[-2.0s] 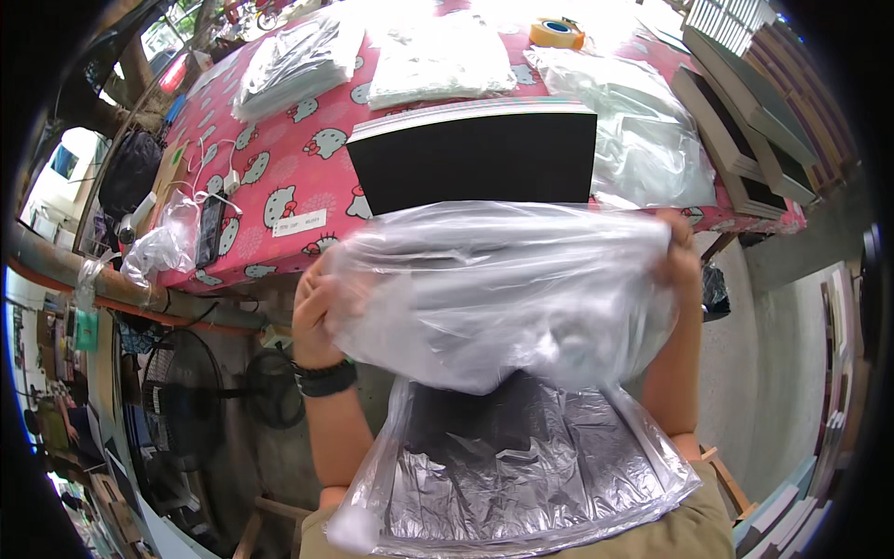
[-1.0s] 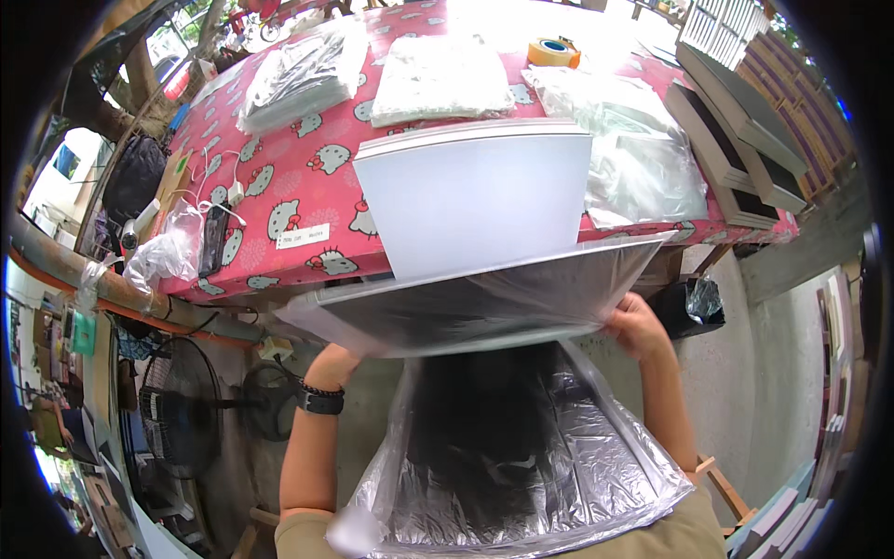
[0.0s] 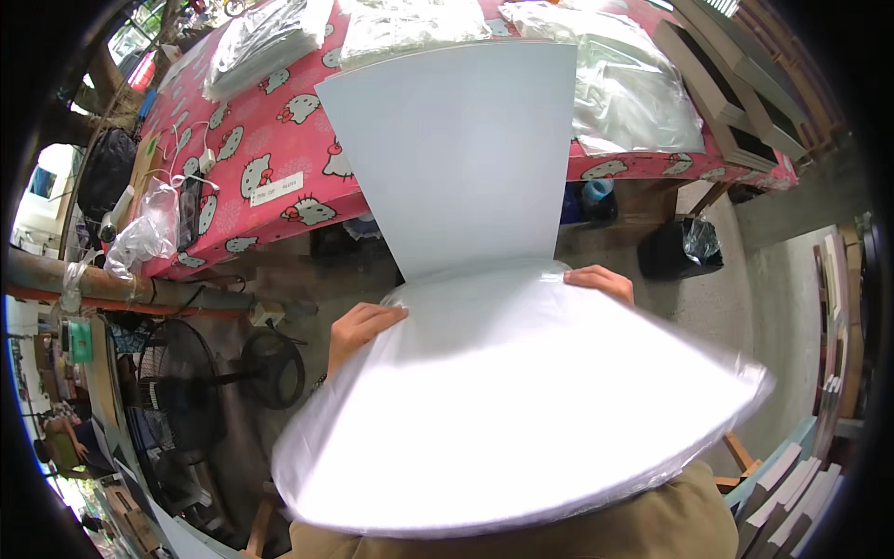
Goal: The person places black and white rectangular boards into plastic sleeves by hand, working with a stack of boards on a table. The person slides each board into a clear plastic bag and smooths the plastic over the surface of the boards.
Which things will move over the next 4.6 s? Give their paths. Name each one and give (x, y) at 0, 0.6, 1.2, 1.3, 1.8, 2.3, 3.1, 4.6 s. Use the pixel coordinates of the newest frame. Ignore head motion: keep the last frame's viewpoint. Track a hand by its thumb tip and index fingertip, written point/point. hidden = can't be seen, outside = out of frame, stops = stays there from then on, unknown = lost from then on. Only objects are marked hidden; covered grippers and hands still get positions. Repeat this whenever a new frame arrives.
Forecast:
black and white board: (510, 412) (496, 397) (474, 393) (477, 389) (504, 391) stops
clear plastic sleeve: (514, 412) (497, 403) (483, 401) (484, 394) (507, 395) stops
clear plastic sleeve: hidden hidden (622, 90) (616, 90) (684, 128) (481, 241) (464, 254) (452, 303)
left hand: (401, 336)/(402, 313) (430, 411)/(471, 395) (392, 293)/(391, 288) (391, 293)/(391, 288) (349, 270)/(354, 242) (460, 208)/(465, 208) (423, 215)/(444, 229) (360, 278)/(398, 279)
right hand: (575, 298)/(570, 282) (573, 446)/(503, 434) (668, 118)/(666, 127) (651, 116)/(658, 126) (630, 170)/(617, 163) (501, 207)/(513, 215) (490, 218)/(492, 235) (534, 348)/(520, 336)

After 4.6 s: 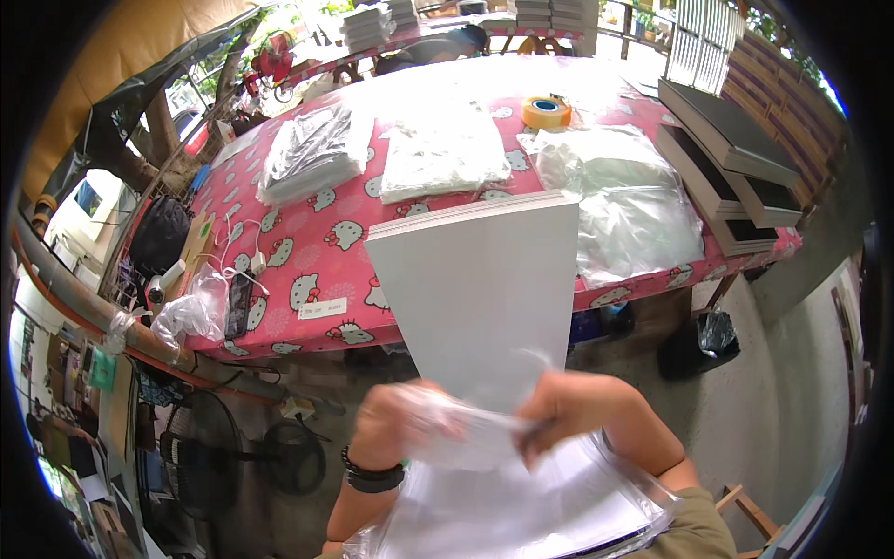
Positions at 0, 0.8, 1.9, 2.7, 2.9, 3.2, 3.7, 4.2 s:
black and white board: (482, 293) (482, 293) (517, 492) (548, 454) (544, 454) (544, 451) (537, 455) (545, 445)
clear plastic sleeve: (468, 426) (502, 345) (522, 495) (542, 459) (538, 457) (539, 454) (532, 457) (540, 447)
left hand: (401, 405)/(428, 408) (360, 331)/(353, 277) (430, 403)/(424, 401) (448, 409)/(449, 411) (445, 397)/(447, 397) (453, 411)/(454, 407) (451, 409)/(451, 407) (441, 388)/(438, 389)
right hand: (532, 461)/(522, 451) (615, 292)/(604, 269) (575, 381)/(577, 379) (583, 371)/(583, 367) (585, 372)/(585, 370) (584, 373)/(583, 372) (595, 354)/(594, 351) (622, 243)/(624, 235)

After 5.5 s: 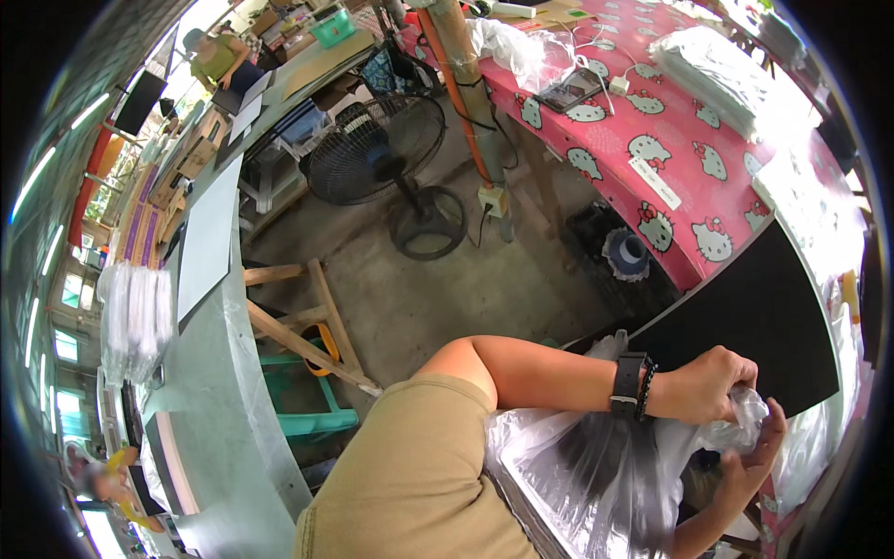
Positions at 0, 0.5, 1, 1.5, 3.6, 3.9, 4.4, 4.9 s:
clear plastic sleeve: (719, 430) (705, 441) (716, 427) (706, 440) (706, 413) (717, 405) (718, 418) (708, 413)
left hand: (734, 419)/(741, 396) (753, 413)/(735, 406) (736, 338)/(720, 339) (751, 416)/(750, 405) (732, 375)/(724, 380) (711, 383)/(699, 365) (714, 443)/(733, 412) (703, 270)/(717, 293)
right hand: (759, 430)/(771, 409) (755, 428)/(749, 428) (787, 479)/(793, 466) (763, 427)/(757, 427) (734, 400)/(723, 405) (765, 419)/(761, 410) (745, 408)/(745, 415) (695, 526)/(696, 509)

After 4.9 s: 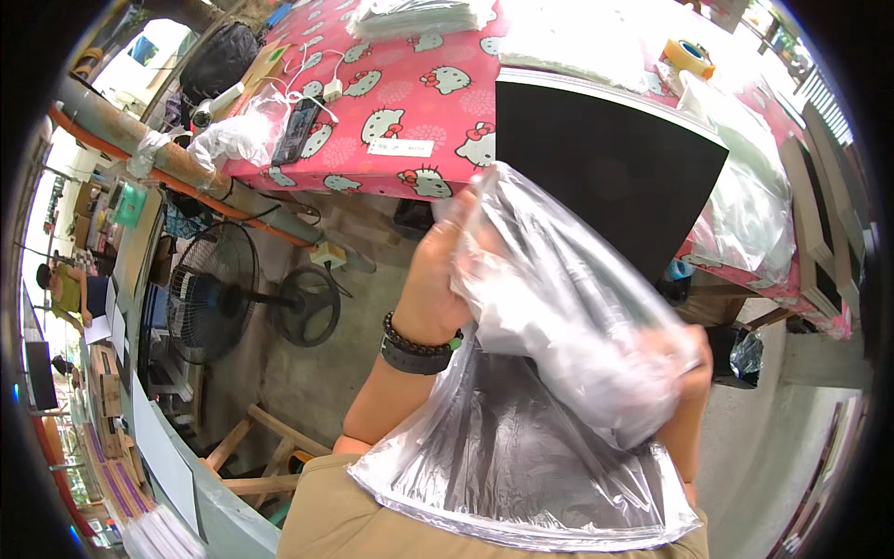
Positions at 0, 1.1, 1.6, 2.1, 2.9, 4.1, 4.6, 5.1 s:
black and white board: (603, 170) (603, 170) (610, 235) (611, 275) (531, 437) (549, 430) stops
clear plastic sleeve: (573, 314) (588, 314) (660, 199) (635, 299) (536, 442) (546, 434) stops
clear plastic sleeve: hidden hidden hidden hidden hidden (431, 290) (570, 240) (599, 266)
left hand: (460, 196)/(499, 198) (358, 203)/(433, 184) (487, 139)/(502, 85) (449, 248)/(455, 247) (455, 328)/(464, 318) (420, 251)/(414, 232) (589, 264)/(589, 181) (592, 208)/(593, 199)
right hand: (662, 412)/(650, 397) (684, 417)/(665, 396) (730, 214)/(747, 175) (728, 296)/(721, 287) (636, 371)/(634, 362) (670, 320)/(666, 315) (586, 267)/(587, 249) (641, 250)/(647, 242)

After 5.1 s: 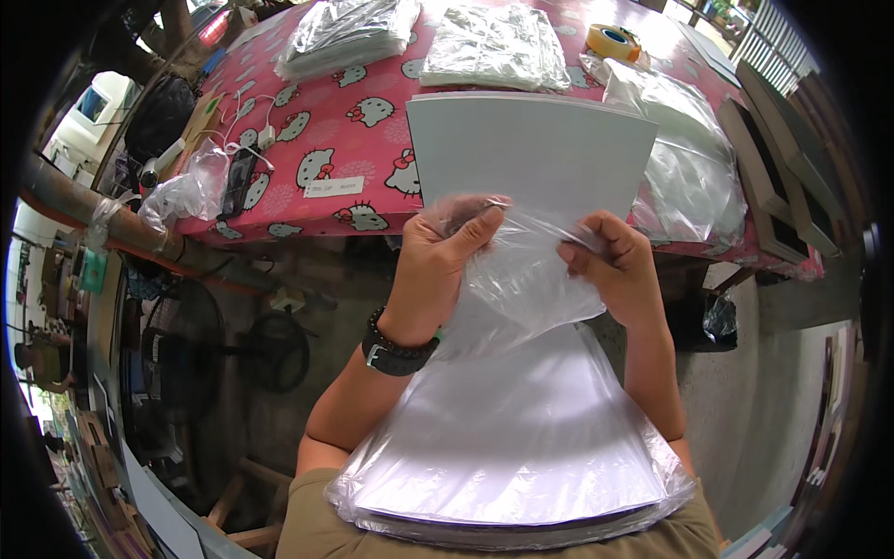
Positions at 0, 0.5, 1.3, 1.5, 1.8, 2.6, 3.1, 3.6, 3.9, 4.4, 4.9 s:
stack of black and white boards: (531, 161) (531, 161) (531, 161) (531, 161) (531, 161) (531, 161) (531, 161) (531, 161) (533, 199) (722, 234) (797, 322)
stack of plastic-sleeved boards: (514, 454) (514, 454) (514, 454) (514, 454) (514, 454) (514, 454) (514, 454) (532, 429) (532, 425) (494, 291) (506, 208)
black and white board: (531, 168) (531, 168) (531, 168) (531, 168) (531, 168) (529, 247) (508, 374) (518, 420) (532, 412) (521, 293) (506, 204)
clear plastic sleeve: (524, 273) (552, 302) (601, 354) (463, 319) (508, 249) (531, 226) (515, 375) (525, 426) (544, 417) (529, 296) (511, 207)
left hand: (503, 220)/(506, 211) (465, 295)/(451, 300) (382, 347)/(471, 314) (306, 267)/(368, 250) (388, 207)/(386, 166) (373, 219)/(399, 214) (425, 319)/(429, 315) (398, 371)/(395, 335) (424, 388)/(428, 384) (402, 305)/(400, 291) (455, 301)/(441, 270)
right hand: (565, 248)/(571, 239) (689, 251)/(669, 240) (694, 302)/(659, 305) (651, 403)/(608, 389) (675, 239)/(668, 220) (672, 214)/(651, 194) (580, 303)/(581, 301) (652, 250)/(656, 225) (601, 188)/(607, 168) (756, 311)/(786, 298) unknown

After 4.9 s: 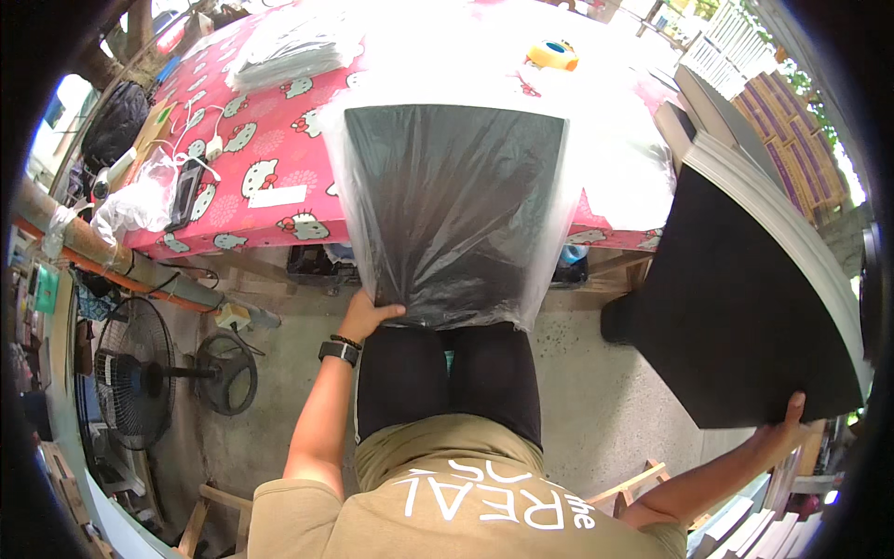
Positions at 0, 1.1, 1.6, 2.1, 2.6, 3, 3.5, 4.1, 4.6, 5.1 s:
stack of black and white boards: (740, 300) (452, 222) (459, 227) (433, 226) (459, 204) stops
stack of plastic-sleeved boards: (450, 212) (466, 108) stops
clear plastic sleeve: hidden hidden hidden (625, 188) (598, 279) (489, 310) (487, 322) (477, 330) (522, 267) (470, 334)
left hand: (401, 304)/(386, 275) (405, 315)/(379, 284) (411, 321)/(394, 301) (389, 346)/(374, 312) (451, 328)/(446, 279) (468, 273)/(470, 282) (463, 288)/(481, 284) (409, 289)/(407, 290) (339, 271)/(333, 233) (333, 332)/(381, 333)
right hand: (795, 391)/(811, 378) (524, 286)/(552, 262) (514, 309)/(527, 287) (600, 241)/(607, 229) (486, 346)/(490, 342) (498, 274)/(504, 282) (494, 267)/(497, 272) (566, 286)/(545, 284) (534, 280)/(527, 276) (588, 360)/(565, 353)

